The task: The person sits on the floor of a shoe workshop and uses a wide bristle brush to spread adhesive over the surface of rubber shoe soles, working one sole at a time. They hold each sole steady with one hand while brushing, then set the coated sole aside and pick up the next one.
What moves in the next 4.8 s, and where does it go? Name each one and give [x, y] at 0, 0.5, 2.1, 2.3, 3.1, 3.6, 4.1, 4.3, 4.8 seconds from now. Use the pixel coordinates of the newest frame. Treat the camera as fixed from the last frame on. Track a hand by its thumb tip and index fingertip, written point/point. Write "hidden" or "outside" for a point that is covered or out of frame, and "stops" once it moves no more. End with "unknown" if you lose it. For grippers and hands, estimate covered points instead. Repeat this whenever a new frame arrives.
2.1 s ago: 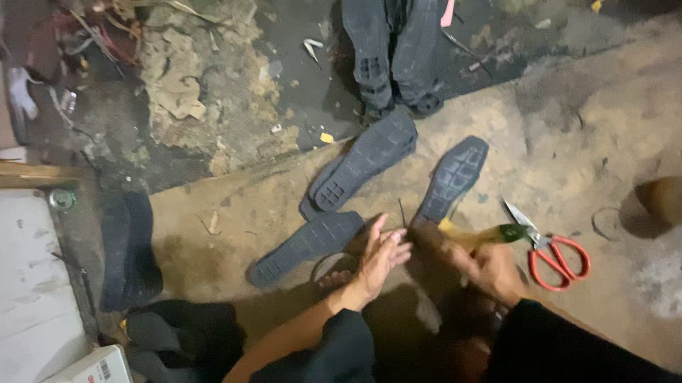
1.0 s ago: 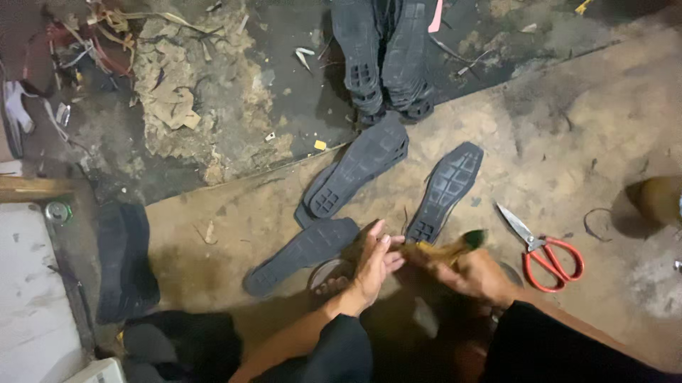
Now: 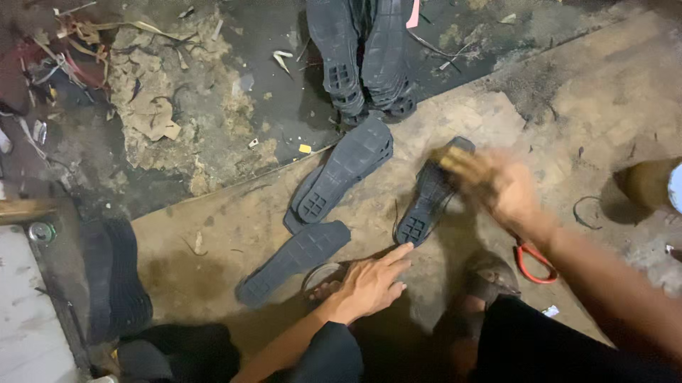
wide brush with yellow and green handle: [469, 168] [542, 199] [431, 232] [463, 236] [514, 167] [410, 233] [439, 205] [480, 178] [454, 205]
black rubber shoe sole: [432, 194] [438, 180] [435, 182] [433, 182] [400, 193] [410, 192] [411, 199] [407, 206] [408, 204]
left hand: [398, 289]/[404, 269] [415, 240]/[420, 212] [394, 270]/[396, 255] [397, 261]/[400, 244] [361, 231]/[367, 220] [373, 246]/[381, 236] [371, 247]/[374, 235] stops
right hand: [478, 182]/[467, 161] [510, 199]/[513, 202] [450, 233]/[443, 212] [457, 256]/[448, 248] [479, 182]/[479, 175] [416, 237]/[413, 225] [445, 219]/[438, 207] [464, 203]/[462, 192] [440, 236]/[439, 227]

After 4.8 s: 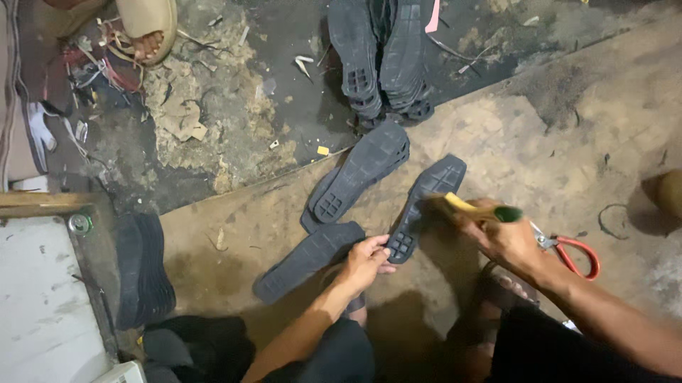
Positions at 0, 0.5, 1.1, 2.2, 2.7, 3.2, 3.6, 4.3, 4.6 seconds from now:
wide brush with yellow and green handle: [471, 210] [432, 258] [466, 173] [527, 141] [527, 172] [432, 274] [563, 124] [546, 196] [453, 217]
black rubber shoe sole: [424, 207] [426, 201] [419, 210] [408, 223] [339, 245] [305, 259] stops
black rubber shoe sole: [360, 171] [360, 171] [360, 171] [360, 171] [360, 171] [360, 171] [360, 171] [433, 202] [441, 201]
left hand: [387, 250]/[389, 236] [391, 246]/[392, 232] [387, 249]/[390, 236] [383, 259]/[394, 256] [321, 294]/[313, 284] [294, 292]/[286, 256] [318, 249]/[306, 219] [410, 257]/[406, 236] [409, 274]/[410, 257]
right hand: [456, 240]/[456, 231] [450, 278]/[432, 254] [473, 194]/[469, 177] [503, 155]/[505, 144] [513, 183]/[511, 168] [443, 275]/[428, 274] [539, 141]/[536, 140] [509, 206]/[508, 196] [461, 232]/[453, 213]

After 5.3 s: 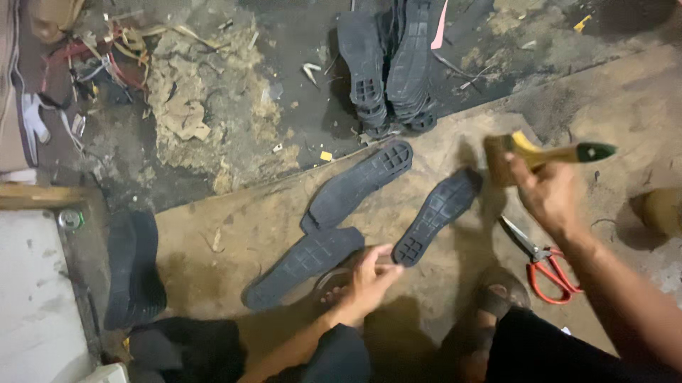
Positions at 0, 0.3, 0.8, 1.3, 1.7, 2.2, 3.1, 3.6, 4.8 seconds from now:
wide brush with yellow and green handle: [539, 155] [436, 272] [463, 234] [447, 270] [449, 263] [559, 127] [605, 217] [512, 214] [435, 301]
black rubber shoe sole: [437, 216] [440, 211] [446, 207] [445, 210] [445, 206] [441, 210] [512, 159] [435, 195] [443, 182]
left hand: [399, 269]/[394, 245] [388, 256]/[390, 241] [389, 251]/[393, 238] [386, 252]/[393, 240] [391, 260]/[394, 247] [407, 291]/[412, 272] [413, 229]/[421, 202] [398, 282]/[408, 257] [403, 227]/[409, 210]
right hand: [509, 169]/[509, 175] [435, 280]/[432, 269] [445, 263]/[458, 269] [441, 292]/[446, 288] [438, 283]/[435, 273] [532, 142]/[531, 138] [578, 209]/[574, 214] [493, 226]/[491, 217] [438, 317]/[435, 307]

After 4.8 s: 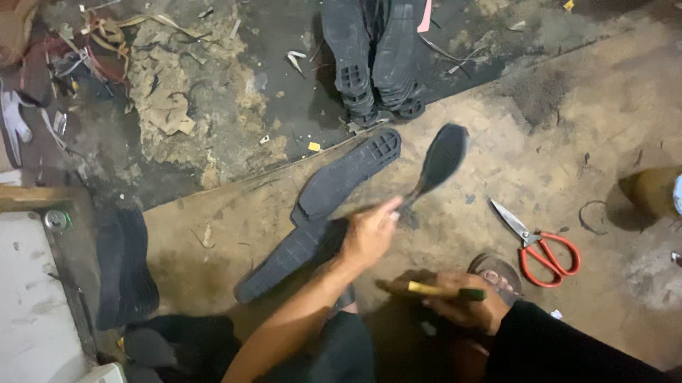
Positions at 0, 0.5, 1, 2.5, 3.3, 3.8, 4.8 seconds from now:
wide brush with yellow and green handle: [429, 289] [456, 175] [408, 287] [514, 192] [522, 145] [476, 230] [423, 287]
black rubber shoe sole: [435, 170] [413, 210] [348, 230] hidden [297, 257] stops
black rubber shoe sole: [348, 173] [348, 173] [348, 173] [356, 165] [431, 211] [438, 204] [440, 201]
left hand: [395, 216]/[401, 199] [379, 253]/[383, 237] [307, 263]/[316, 243] [353, 169]/[330, 134] [386, 257]/[386, 239] [386, 245]/[393, 239] [385, 244]/[394, 239]
right hand: [432, 305]/[429, 295] [449, 199]/[443, 186] [417, 289]/[408, 279] [492, 202]/[496, 188] [494, 163]/[495, 157] [450, 257]/[457, 263] [433, 297]/[434, 288]

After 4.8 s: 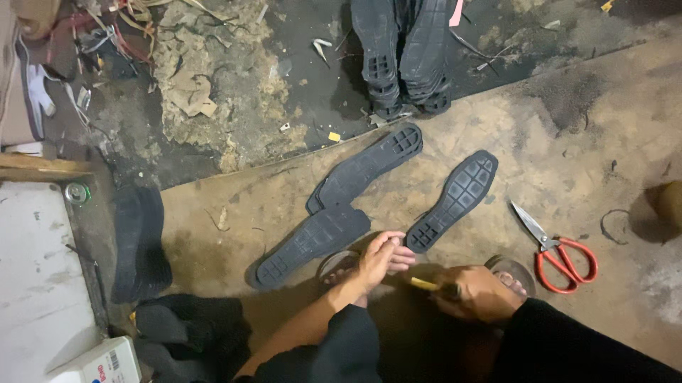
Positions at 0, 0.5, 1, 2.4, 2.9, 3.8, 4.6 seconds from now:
wide brush with yellow and green handle: [432, 285] [511, 156] [464, 196] [586, 204] [505, 123] [422, 303] [493, 154]
black rubber shoe sole: [453, 201] [445, 206] [451, 201] [446, 184] [445, 185] [451, 162] [419, 204]
left hand: [395, 240]/[404, 236] [403, 274]/[412, 260] [401, 275]/[405, 268] [407, 260]/[411, 235] [409, 272]/[414, 251] [406, 205]/[408, 185] [383, 239]/[389, 222]
right hand: [441, 296]/[443, 287] [509, 179]/[505, 172] [476, 215]/[465, 205] [555, 203]/[556, 200] [493, 151]/[499, 145] [436, 303]/[427, 289] [483, 177]/[492, 170]

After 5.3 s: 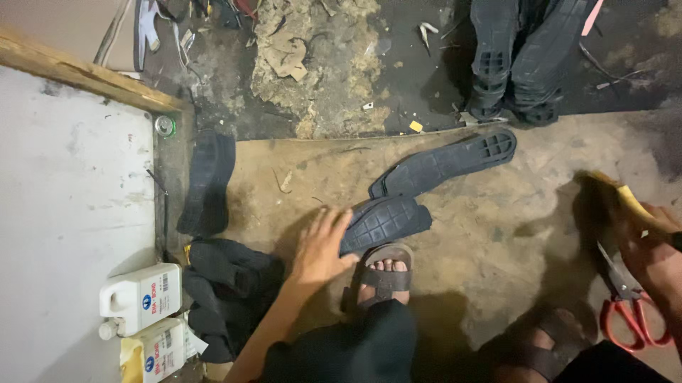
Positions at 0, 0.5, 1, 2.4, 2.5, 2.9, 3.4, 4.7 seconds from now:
wide brush with yellow and green handle: [635, 207] [431, 234] outside outside [681, 267] [516, 253] [543, 234] [637, 182]
black rubber shoe sole: [448, 162] [448, 162] [448, 162] [514, 170] [527, 176] [505, 217] [504, 216] [516, 218]
left hand: [351, 260]/[346, 211] [341, 259]/[342, 217] [348, 253]/[343, 204] [446, 143]/[444, 125] [448, 186]/[449, 169] [450, 256]/[458, 237] [448, 250]/[452, 232] [444, 284]/[460, 274]
right hand: [621, 218]/[630, 219] [435, 250]/[430, 243] [645, 186]/[644, 188] [660, 272]/[666, 265] [648, 263]/[653, 255] [511, 264]/[507, 254] [523, 252]/[531, 258] [615, 200]/[615, 199]

